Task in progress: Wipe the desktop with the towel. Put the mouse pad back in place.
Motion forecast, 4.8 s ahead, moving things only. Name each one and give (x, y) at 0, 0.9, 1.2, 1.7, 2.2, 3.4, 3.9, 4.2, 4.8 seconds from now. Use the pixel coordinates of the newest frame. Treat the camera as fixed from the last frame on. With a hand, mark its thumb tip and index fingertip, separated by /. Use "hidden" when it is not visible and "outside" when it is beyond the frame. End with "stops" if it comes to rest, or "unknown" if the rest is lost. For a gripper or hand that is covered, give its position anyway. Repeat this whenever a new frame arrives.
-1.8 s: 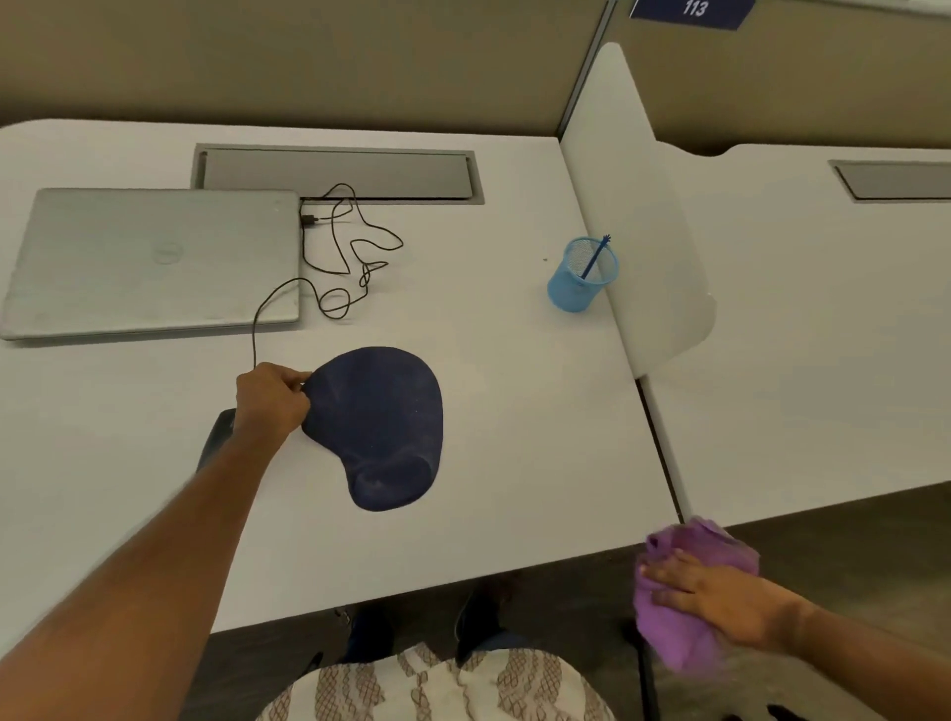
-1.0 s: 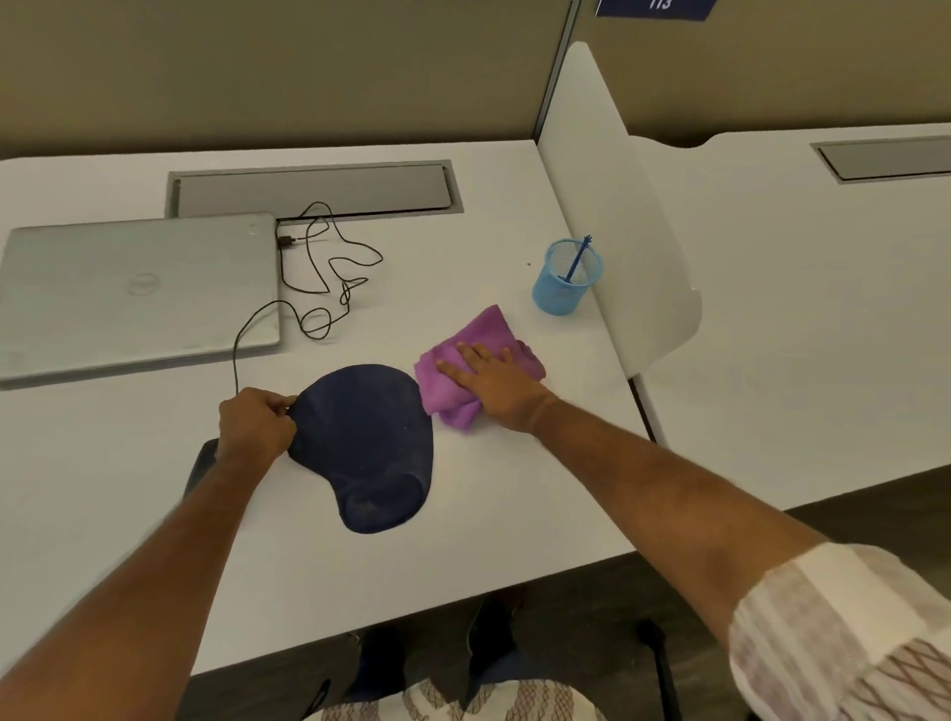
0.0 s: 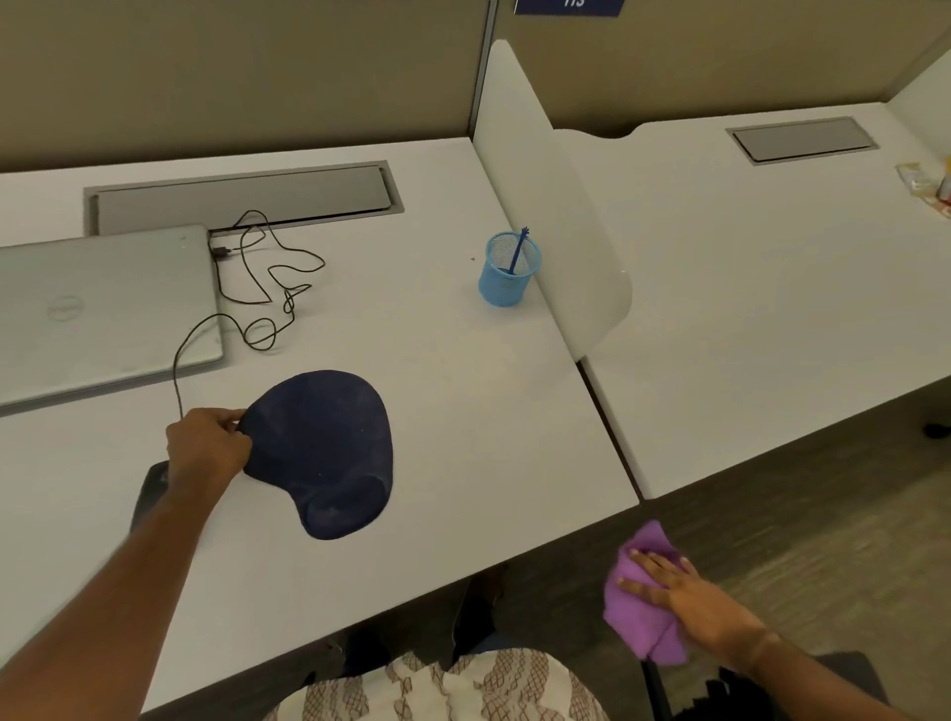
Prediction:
purple towel: (648, 595) (527, 472) (537, 478) (543, 437) (585, 496) (540, 450) (551, 452) (543, 447) (543, 447)
left hand: (232, 443)/(238, 421) (507, 502)/(494, 462) (504, 480)/(501, 456) (534, 374)/(537, 372) (546, 460)/(549, 434) (549, 482)/(521, 431) (495, 451)/(488, 432) (266, 444)/(263, 431) (257, 443)/(246, 442)
right hand: (650, 606)/(618, 565) (519, 522)/(518, 457) (553, 527)/(562, 470) (605, 409)/(609, 392) (650, 445)/(649, 421) (546, 457)/(557, 411) (532, 445)/(536, 414) (407, 422)/(415, 406) (352, 426)/(377, 400)

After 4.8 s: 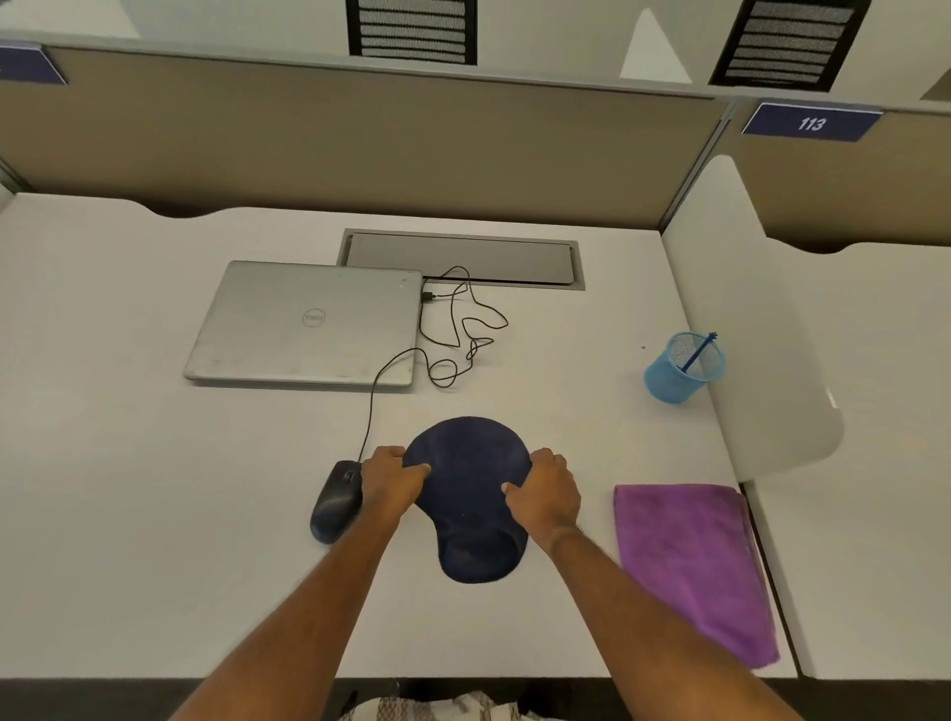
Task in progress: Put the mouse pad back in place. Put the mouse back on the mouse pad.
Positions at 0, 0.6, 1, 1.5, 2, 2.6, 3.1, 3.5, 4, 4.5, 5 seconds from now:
dark blue mouse pad: (471, 492) (482, 494) (499, 492) (532, 431) (540, 431) (538, 434) stops
left hand: (424, 469)/(416, 466) (439, 454)/(438, 439) (469, 450)/(474, 439) (480, 391)/(476, 377) (487, 399)/(480, 388) (484, 399)/(476, 380) (508, 454)/(489, 416) (510, 456)/(488, 415) (330, 495)/(303, 469) (267, 544)/(225, 513) (271, 552)/(227, 518)
right hand: (502, 479)/(529, 461) (519, 463)/(539, 443) (545, 456)/(548, 450) (593, 408)/(596, 401) (587, 399)/(594, 390) (590, 415)/(595, 390) (552, 451)/(569, 414) (551, 453)/(568, 417) (458, 465)/(467, 457) (292, 512)/(351, 450) (292, 506)/(355, 475)

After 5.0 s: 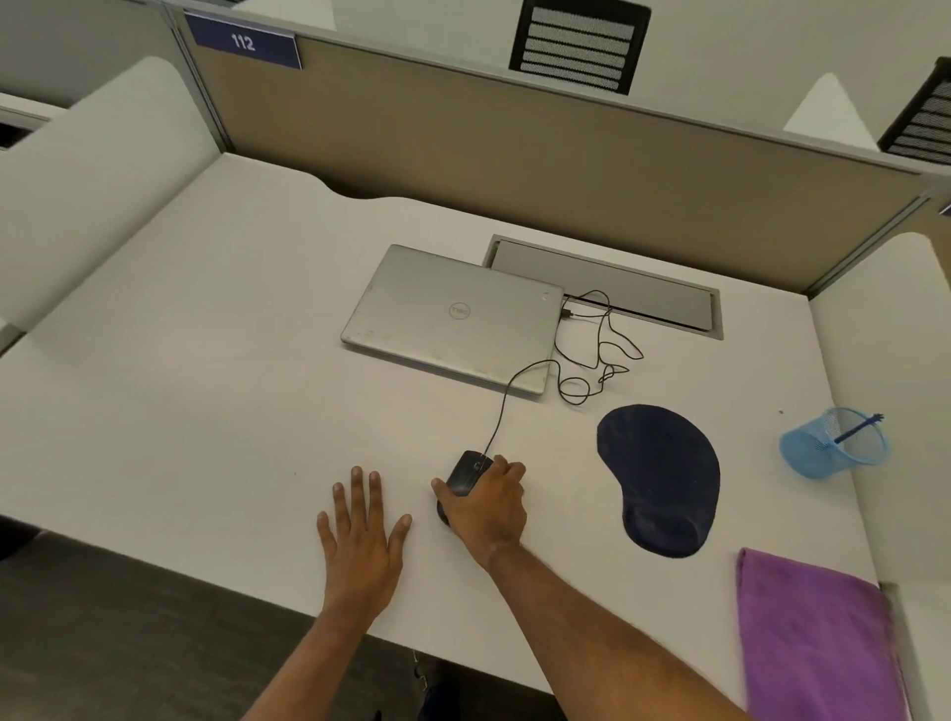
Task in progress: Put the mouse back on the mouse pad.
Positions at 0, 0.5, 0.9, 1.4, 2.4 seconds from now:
black wired mouse: (464, 485) (488, 477) (587, 452) (674, 443) (662, 455)
left hand: (403, 521)/(367, 478) (403, 522)/(369, 479) (422, 518)/(389, 474) (550, 504)/(530, 452) (577, 506)/(560, 455)
right hand: (432, 483)/(487, 468) (465, 486)/(515, 452) (567, 458)/(623, 429) (650, 454)/(707, 429) (650, 459)/(698, 436)

